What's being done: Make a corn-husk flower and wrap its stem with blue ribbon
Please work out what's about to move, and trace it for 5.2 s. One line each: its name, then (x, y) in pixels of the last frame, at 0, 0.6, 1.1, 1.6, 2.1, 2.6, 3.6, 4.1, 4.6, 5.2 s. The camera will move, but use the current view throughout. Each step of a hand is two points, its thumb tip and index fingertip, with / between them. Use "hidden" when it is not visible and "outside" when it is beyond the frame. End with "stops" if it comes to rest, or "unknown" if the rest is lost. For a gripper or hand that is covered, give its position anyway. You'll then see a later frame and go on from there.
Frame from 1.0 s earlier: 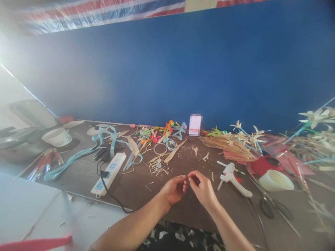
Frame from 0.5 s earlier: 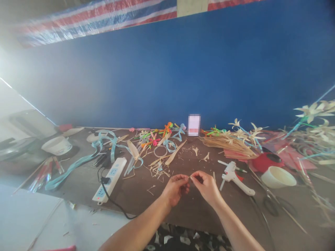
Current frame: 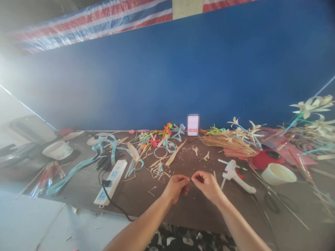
left hand: (190, 179)/(191, 182) (190, 179)/(190, 183) (187, 176)/(188, 180) (188, 177)/(189, 180) (189, 178)/(189, 181) (190, 178)/(190, 182) (190, 177)/(190, 181) (190, 178)/(190, 182) (190, 175)/(190, 179) (192, 175)/(193, 174)
right hand: (194, 179)/(193, 181) (194, 179)/(194, 182) (195, 176)/(196, 179) (197, 173)/(197, 177) (198, 172)/(199, 175) (195, 180)/(192, 180) (196, 179)/(194, 178) (196, 179)/(194, 179) (199, 177)/(196, 177) (195, 178)/(193, 180)

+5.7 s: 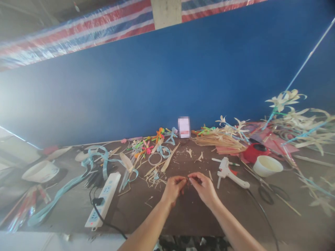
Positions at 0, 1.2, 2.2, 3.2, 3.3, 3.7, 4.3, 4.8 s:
left hand: (186, 180)/(189, 182) (188, 186)/(188, 190) (185, 181)/(186, 185) (184, 182)/(187, 185) (184, 181)/(186, 185) (186, 183)/(186, 186) (185, 184)/(186, 185) (187, 186)/(189, 188)
right hand: (192, 179)/(189, 178) (189, 182)/(187, 182) (189, 180)/(186, 176) (189, 182)/(188, 179) (190, 181)/(188, 174) (190, 181)/(186, 179) (189, 183)/(188, 185) (191, 185)/(189, 186)

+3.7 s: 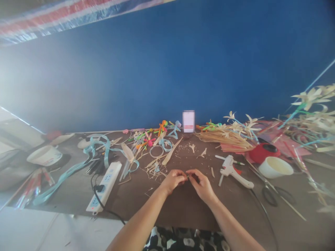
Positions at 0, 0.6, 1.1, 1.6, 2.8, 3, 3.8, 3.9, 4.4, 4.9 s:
left hand: (187, 179)/(187, 181) (187, 179)/(187, 181) (188, 182)/(190, 183) (187, 179)/(189, 180) (190, 178)/(191, 181) (191, 177)/(192, 182) (191, 176)/(192, 177) (191, 177)/(193, 177) (192, 175)/(194, 171) (191, 176)/(194, 176)
right hand: (191, 177)/(188, 174) (191, 179)/(189, 180) (193, 181)/(190, 181) (195, 177)/(194, 180) (192, 176)/(188, 173) (192, 176)/(189, 175) (194, 172)/(195, 174) stops

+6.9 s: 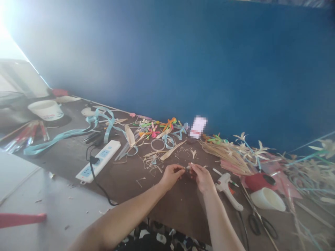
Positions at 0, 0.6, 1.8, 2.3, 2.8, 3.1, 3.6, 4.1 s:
white hot glue gun: (226, 188) (226, 188) (226, 188) (225, 184) (264, 198) (227, 198) (205, 186) (201, 185)
right hand: (193, 165)/(189, 164) (189, 166)/(186, 169) (209, 176)/(208, 174) (225, 191)/(231, 182) (255, 202)/(249, 194) (219, 200)/(211, 196) (201, 190)/(194, 192) (196, 191)/(193, 191)

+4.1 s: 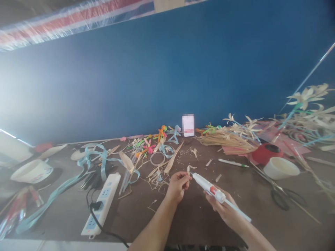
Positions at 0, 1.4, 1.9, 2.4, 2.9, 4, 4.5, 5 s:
white hot glue gun: (210, 189) (207, 191) (211, 188) (214, 186) (212, 187) (250, 172) (246, 172) (247, 173)
right hand: (209, 196)/(207, 195) (208, 198)/(209, 198) (212, 194)/(208, 197) (215, 190)/(210, 194) (212, 191)/(209, 196) (247, 174)/(243, 175) (246, 175)/(243, 173) unknown

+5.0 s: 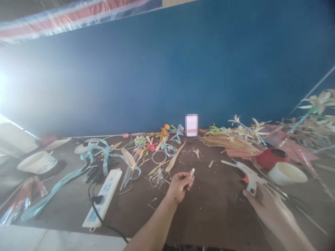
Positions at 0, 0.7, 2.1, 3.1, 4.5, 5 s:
thin flower stem: (191, 177) (191, 176) (192, 176) (193, 178) (184, 171) (186, 172)
small corn-husk petal piece: (192, 172) (192, 174) (194, 172) (194, 173) (182, 167) (184, 167)
narrow corn-husk strip: hidden hidden hidden hidden (195, 179) (197, 169)
left hand: (192, 178)/(191, 177) (193, 178)/(192, 178) (192, 177)/(192, 177) (195, 180)/(195, 181) (184, 170)/(185, 170) (186, 171)/(187, 172)

